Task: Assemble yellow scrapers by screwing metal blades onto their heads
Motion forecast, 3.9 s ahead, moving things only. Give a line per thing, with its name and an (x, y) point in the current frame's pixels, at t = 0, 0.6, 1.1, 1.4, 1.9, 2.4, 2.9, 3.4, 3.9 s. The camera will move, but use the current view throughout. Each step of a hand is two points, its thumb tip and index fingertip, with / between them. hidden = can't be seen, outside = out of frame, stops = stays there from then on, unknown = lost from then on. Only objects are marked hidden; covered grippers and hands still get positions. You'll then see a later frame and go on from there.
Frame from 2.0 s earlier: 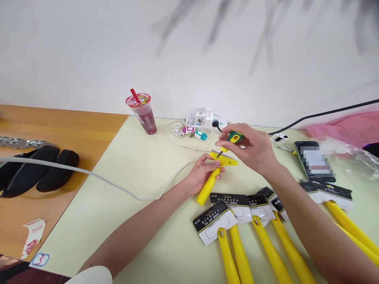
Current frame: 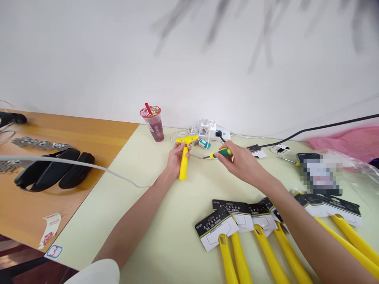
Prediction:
yellow scraper: (185, 156) (187, 158) (202, 169) (205, 173) stops
green and yellow screwdriver: (220, 154) (220, 152) (273, 138) (291, 135) (249, 147) (245, 151) stops
left hand: (186, 142)/(180, 144) (190, 144)/(184, 145) (210, 156)/(204, 154) (215, 161)/(210, 159) stops
right hand: (216, 154)/(222, 154) (218, 153)/(222, 152) (270, 136)/(279, 136) (285, 131)/(296, 133) (245, 144)/(252, 146) (240, 149)/(246, 149) (239, 149)/(245, 150) stops

